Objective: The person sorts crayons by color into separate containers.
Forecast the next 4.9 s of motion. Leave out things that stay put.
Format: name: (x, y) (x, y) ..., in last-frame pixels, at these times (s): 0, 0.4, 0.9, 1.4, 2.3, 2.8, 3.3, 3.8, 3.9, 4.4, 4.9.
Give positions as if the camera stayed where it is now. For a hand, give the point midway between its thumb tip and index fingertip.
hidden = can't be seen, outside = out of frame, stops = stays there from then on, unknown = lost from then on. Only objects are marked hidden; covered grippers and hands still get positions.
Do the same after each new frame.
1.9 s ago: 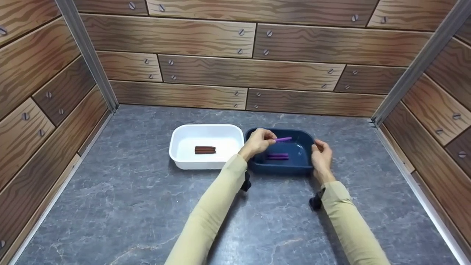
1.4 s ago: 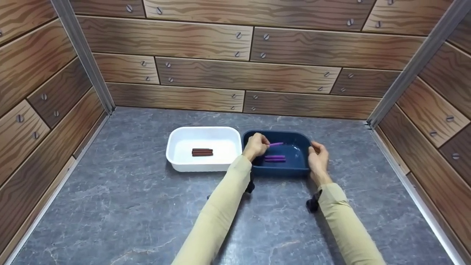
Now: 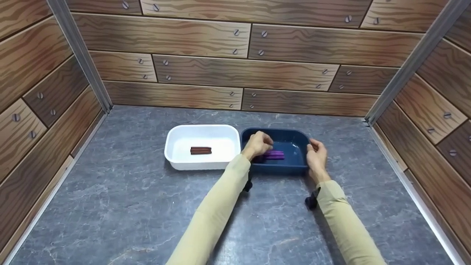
left hand: (278, 149) (276, 147) (269, 151) (255, 159) (234, 177) (230, 181) (219, 195) (218, 201) (218, 201) (218, 202) (222, 199)

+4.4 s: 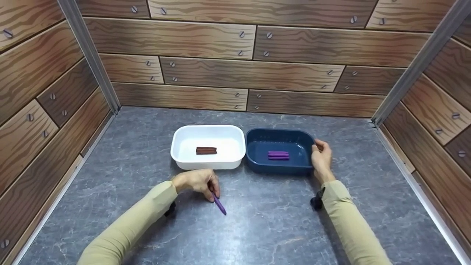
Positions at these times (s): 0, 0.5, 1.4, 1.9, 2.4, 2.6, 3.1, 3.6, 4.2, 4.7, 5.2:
purple crayon: (219, 204) (225, 200) (244, 188) (250, 179) (258, 163) (263, 158) (269, 148) (274, 145) (280, 140) (280, 143) (279, 146)
left hand: (223, 201) (227, 198) (243, 189) (250, 181) (257, 168) (261, 163) (268, 153) (273, 150) (279, 145) (280, 148) (279, 151)

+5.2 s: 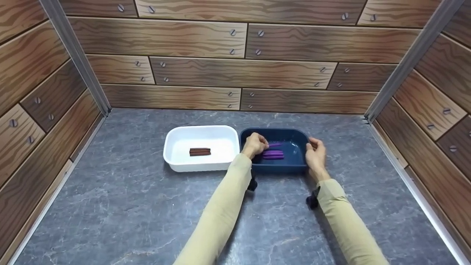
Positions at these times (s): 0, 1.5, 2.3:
left hand: (274, 150) (273, 152) (276, 139)

